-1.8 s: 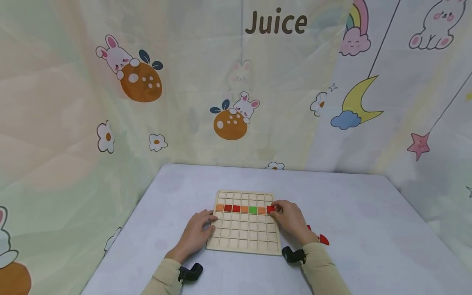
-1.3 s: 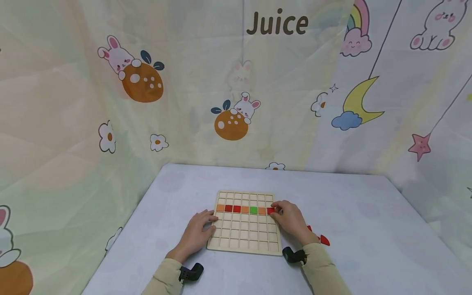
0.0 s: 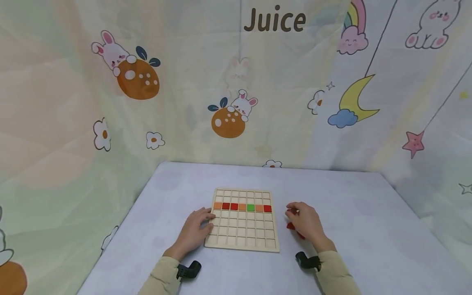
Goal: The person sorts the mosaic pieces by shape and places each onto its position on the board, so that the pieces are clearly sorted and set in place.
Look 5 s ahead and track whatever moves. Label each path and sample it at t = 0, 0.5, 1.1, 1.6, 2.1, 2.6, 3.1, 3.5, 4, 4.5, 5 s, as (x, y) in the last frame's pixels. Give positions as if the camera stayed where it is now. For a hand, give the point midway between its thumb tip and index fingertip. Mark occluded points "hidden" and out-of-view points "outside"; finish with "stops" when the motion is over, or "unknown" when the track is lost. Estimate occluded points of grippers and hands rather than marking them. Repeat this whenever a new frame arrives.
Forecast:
red quarter-circle tile: (292, 211) (292, 211) (289, 213) (288, 212) (276, 212) (269, 214) stops
right hand: (289, 212) (294, 212) (291, 215) (290, 214) (276, 215) (269, 217) (268, 217) (285, 212) (292, 220) (296, 224) (296, 226)

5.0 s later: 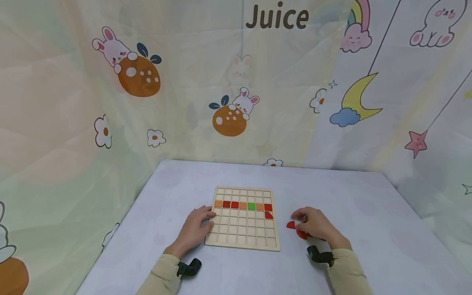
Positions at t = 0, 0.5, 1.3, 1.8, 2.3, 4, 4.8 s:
red quarter-circle tile: (291, 225) (286, 222) (287, 216) (287, 215) (281, 212) (261, 213) (261, 213)
right hand: (296, 225) (289, 225) (289, 218) (288, 217) (281, 215) (261, 217) (260, 216)

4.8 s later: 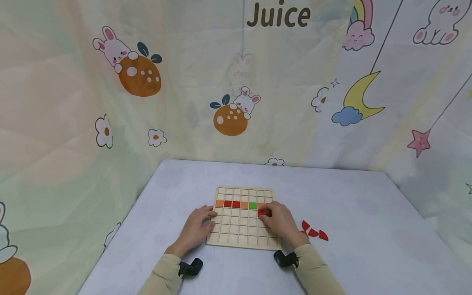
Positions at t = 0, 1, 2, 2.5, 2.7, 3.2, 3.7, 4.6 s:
red quarter-circle tile: (305, 225) (305, 225) (305, 225) (305, 225) (304, 223) (302, 223) (299, 219) (293, 217)
right hand: (262, 216) (278, 215) (308, 222) (308, 227) (307, 226) (307, 225) (303, 223) (295, 220)

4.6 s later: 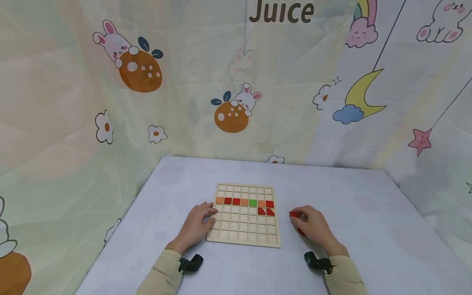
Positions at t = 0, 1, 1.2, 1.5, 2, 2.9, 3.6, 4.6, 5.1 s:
red quarter-circle tile: (294, 215) (277, 209) (272, 208) (262, 209) (255, 209) stops
right hand: (295, 217) (275, 212) (270, 212) (262, 212) (255, 213) (252, 213) (264, 211) (292, 221) (305, 224)

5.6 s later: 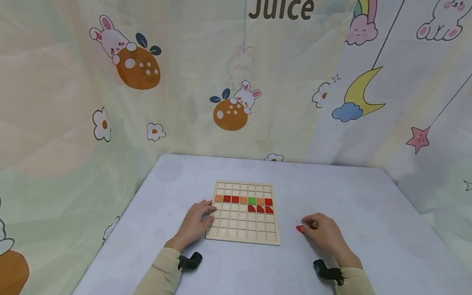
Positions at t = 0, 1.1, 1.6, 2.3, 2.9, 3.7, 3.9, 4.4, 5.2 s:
red quarter-circle tile: (300, 229) (298, 224) (295, 223) (290, 223) (289, 222) (282, 218) (282, 218) (282, 217) (276, 212)
right hand: (305, 228) (303, 225) (300, 224) (289, 225) (290, 225) (289, 221) (285, 222) (281, 221) (275, 215)

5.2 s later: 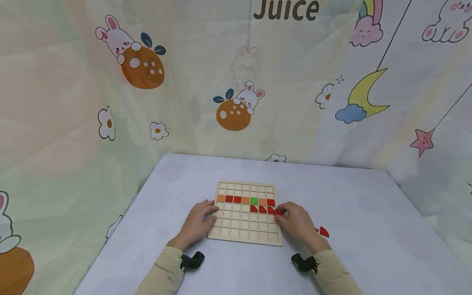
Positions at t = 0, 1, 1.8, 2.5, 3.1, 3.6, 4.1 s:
red quarter-circle tile: (279, 212) (264, 206) (255, 206) (250, 205) (248, 206) stops
right hand: (277, 216) (263, 209) (254, 208) (248, 209) (246, 209) stops

